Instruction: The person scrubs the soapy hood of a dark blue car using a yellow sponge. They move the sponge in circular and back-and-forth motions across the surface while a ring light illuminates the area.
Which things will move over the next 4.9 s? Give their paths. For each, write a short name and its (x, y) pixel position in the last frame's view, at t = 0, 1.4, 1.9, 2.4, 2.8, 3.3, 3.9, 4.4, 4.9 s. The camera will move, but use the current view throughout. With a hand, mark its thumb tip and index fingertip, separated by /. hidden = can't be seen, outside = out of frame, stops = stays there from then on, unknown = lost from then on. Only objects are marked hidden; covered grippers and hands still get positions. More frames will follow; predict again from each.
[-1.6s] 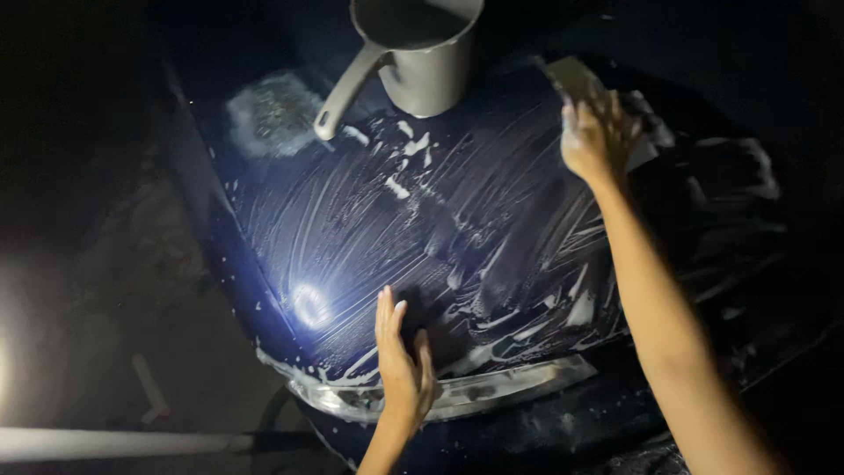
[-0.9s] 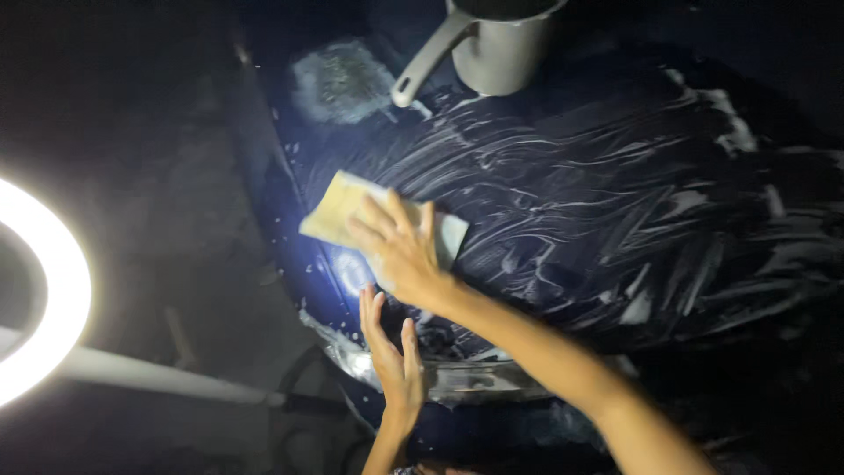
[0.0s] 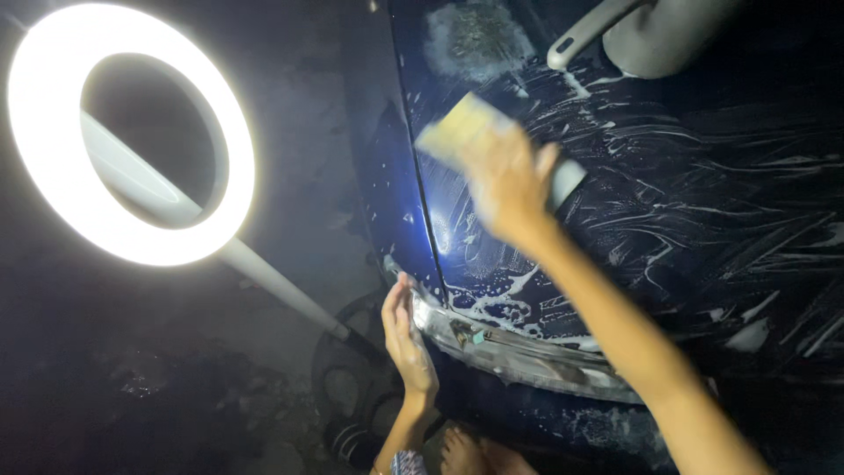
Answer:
yellow rectangular sponge pad: (500, 154) hidden (511, 223) (474, 245) (470, 102) (532, 167) (691, 231) (726, 280) outside
left hand: (400, 308)/(402, 281) (460, 314)/(449, 286) (459, 322)/(448, 295) (461, 315)/(447, 288) (456, 315)/(444, 285) (456, 321)/(437, 290) (591, 322)/(578, 283) (610, 289)/(603, 249) (593, 273)/(581, 236)
right hand: (475, 171)/(465, 147) outside (493, 235)/(470, 211) (468, 267)/(432, 255) (439, 112)/(430, 90) (503, 190)/(485, 167) (657, 234)/(646, 220) (687, 300)/(691, 263) outside/(833, 210)

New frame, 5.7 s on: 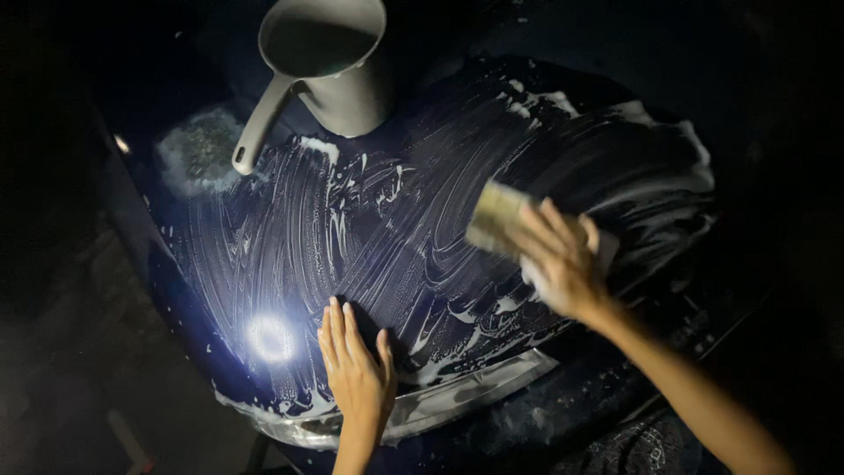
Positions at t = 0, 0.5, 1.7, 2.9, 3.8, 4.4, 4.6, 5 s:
yellow rectangular sponge pad: (541, 235) (438, 235) (421, 243) (583, 256) (496, 274) (445, 294) (445, 278) (528, 89)
left hand: (382, 331)/(345, 305) (381, 335)/(343, 309) (382, 334)/(349, 306) (373, 341)/(355, 310) (376, 348)/(354, 320) stops
right hand: (525, 257)/(510, 229) (429, 261)/(400, 238) (411, 261)/(386, 253) (570, 270)/(580, 230) (485, 278)/(466, 267) (436, 317)/(405, 298) (439, 301)/(406, 279) (501, 84)/(506, 100)

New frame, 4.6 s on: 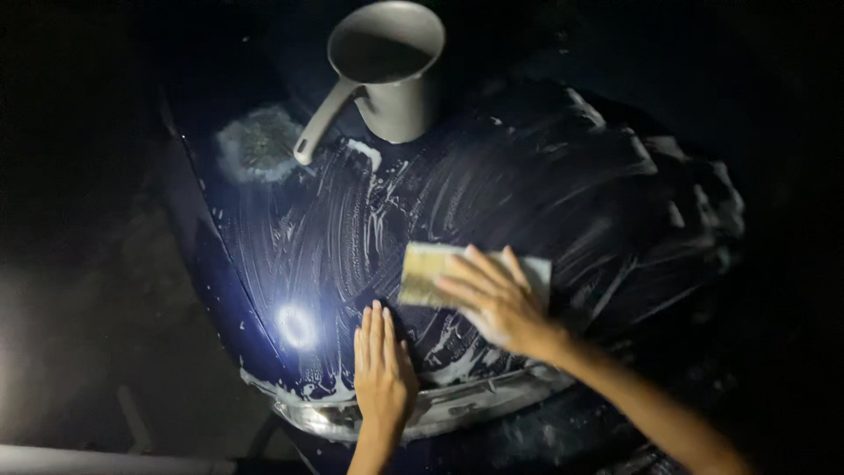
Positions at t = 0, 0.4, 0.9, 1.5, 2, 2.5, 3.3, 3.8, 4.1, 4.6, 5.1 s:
yellow rectangular sponge pad: (475, 280) (565, 114) (416, 244) (312, 282) (258, 213) (328, 386) (555, 289) (336, 356) (516, 248) (548, 250) (374, 345)
left hand: (401, 342)/(385, 312) (402, 342)/(387, 312) (397, 354)/(387, 323) (282, 396)/(247, 385) (301, 402)/(276, 380) (271, 409)/(292, 388) (337, 389)/(304, 385) (282, 408)/(295, 383) (301, 406)/(296, 390) (318, 397)/(301, 386) (314, 402)/(297, 389)
right hand: (466, 302)/(437, 277) (540, 107)/(543, 123) (403, 262)/(377, 256) (315, 295)/(264, 304) (233, 238)/(220, 216) (334, 404)/(282, 404) (542, 297)/(542, 290) (338, 381)/(298, 370) (502, 266)/(493, 246) (524, 252)/(529, 259) (350, 373)/(322, 355)

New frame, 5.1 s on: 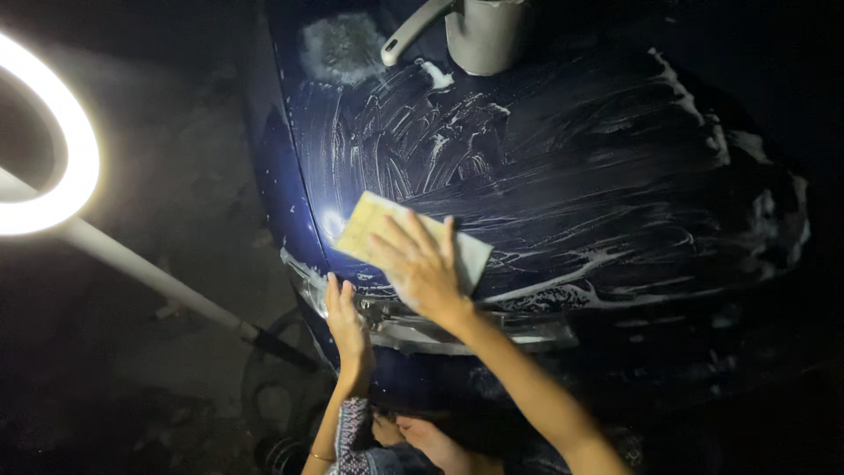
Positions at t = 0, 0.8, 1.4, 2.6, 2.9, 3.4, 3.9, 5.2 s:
yellow rectangular sponge pad: (411, 245) (631, 154) (424, 203) (439, 125) (391, 169) (327, 118) (341, 236) (415, 213)
left hand: (345, 284)/(331, 272) (348, 289)/(337, 273) (339, 288)/(331, 272) (339, 290)/(330, 272) (334, 288)/(330, 273) (317, 291)/(326, 276) (278, 299)/(292, 285) (408, 227)/(431, 192)
right hand: (384, 265)/(365, 239) (602, 138)/(594, 166) (404, 217)/(374, 207) (406, 133)/(407, 112) (365, 190)/(350, 163) (296, 129)/(288, 115) (339, 264)/(296, 253) (515, 297)/(538, 247)

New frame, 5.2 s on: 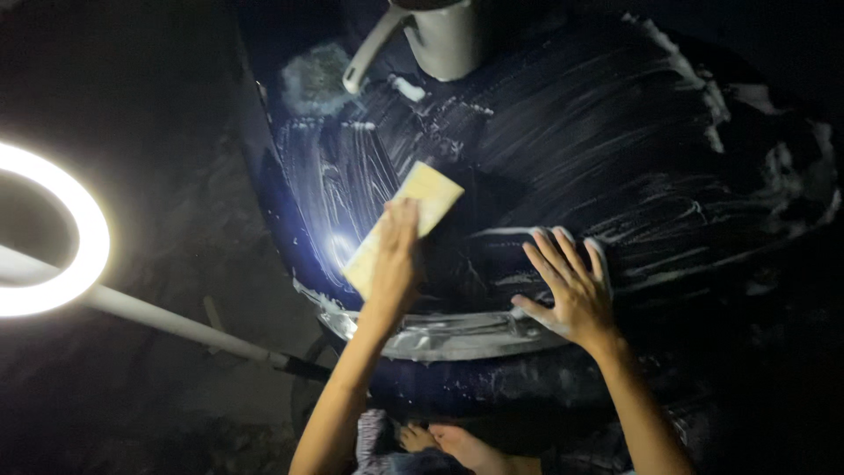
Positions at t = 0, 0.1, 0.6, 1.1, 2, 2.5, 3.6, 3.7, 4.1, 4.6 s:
yellow rectangular sponge pad: (402, 230) (428, 229) (348, 173) (451, 183) (329, 170) (361, 164) (362, 197) (353, 203) (391, 227) (406, 228)
left hand: (399, 244)/(414, 207) (441, 236)/(451, 204) (375, 165)/(360, 135) (483, 192)/(486, 153) (357, 150)/(341, 133) (378, 152)/(369, 133) (391, 224)/(383, 178) (383, 196)/(370, 169) (417, 236)/(421, 201) (425, 235)/(424, 201)
right hand: (510, 298)/(523, 245) (509, 297)/(522, 247) (522, 281)/(527, 245) (512, 294)/(521, 246) (532, 323)/(525, 248) (536, 316)/(520, 246) (492, 358)/(469, 317) (489, 363)/(464, 317) (467, 296)/(464, 248) (485, 227)/(485, 190)

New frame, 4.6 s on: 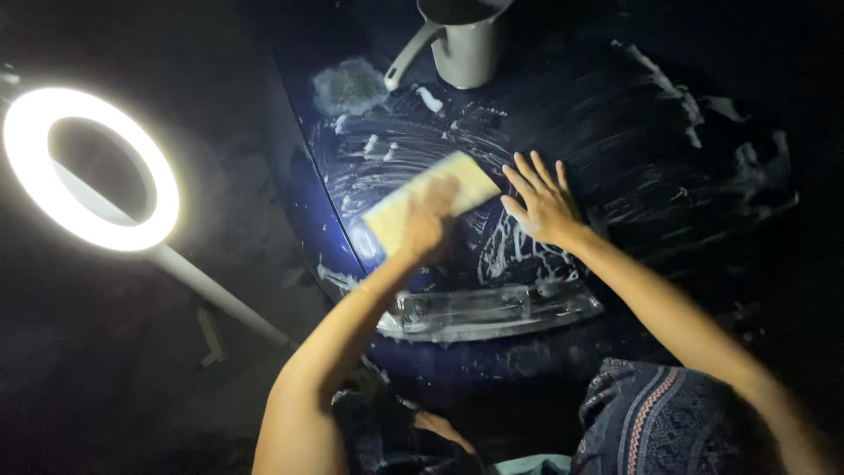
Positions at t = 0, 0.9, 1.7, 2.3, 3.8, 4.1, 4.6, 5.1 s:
yellow rectangular sponge pad: (430, 205) (395, 195) (453, 222) (428, 219) (386, 253) (375, 253) (395, 274) (379, 271)
left hand: (447, 211)/(446, 180) (410, 187)/(397, 164) (480, 229)/(485, 209) (449, 218)/(446, 195) (402, 255)/(396, 230) (386, 251)/(381, 228) (414, 279)/(405, 249) (390, 272)/(388, 246)
right hand: (504, 200)/(504, 167) (511, 204)/(508, 172) (510, 206)/(507, 173) (510, 209)/(502, 179) (515, 214)/(501, 183) stops

